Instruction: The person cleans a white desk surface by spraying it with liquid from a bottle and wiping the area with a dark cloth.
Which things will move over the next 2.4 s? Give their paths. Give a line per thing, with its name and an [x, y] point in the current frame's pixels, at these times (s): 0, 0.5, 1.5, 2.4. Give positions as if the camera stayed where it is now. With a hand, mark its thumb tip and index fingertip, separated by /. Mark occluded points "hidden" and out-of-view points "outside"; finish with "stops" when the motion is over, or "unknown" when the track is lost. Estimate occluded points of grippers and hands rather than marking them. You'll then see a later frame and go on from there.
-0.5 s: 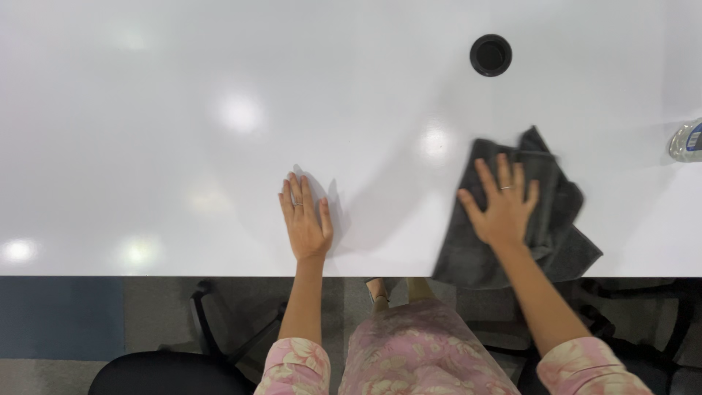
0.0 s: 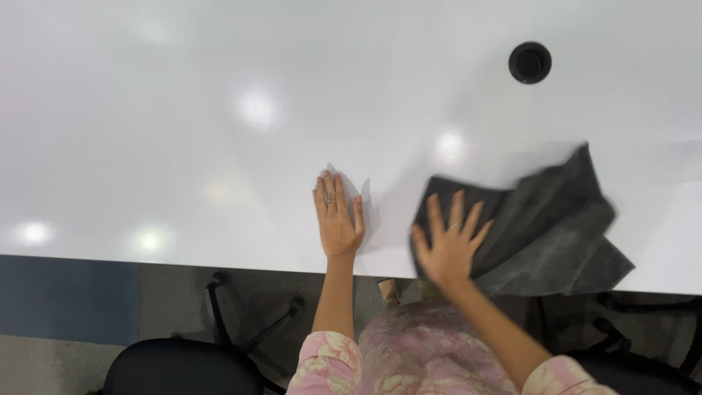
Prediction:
dark gray cloth: [518, 233] [487, 240] [549, 245] [492, 240]
right hand: [414, 230]/[433, 198] [374, 247]/[377, 215] [493, 233]/[509, 201] [385, 269]/[388, 233]

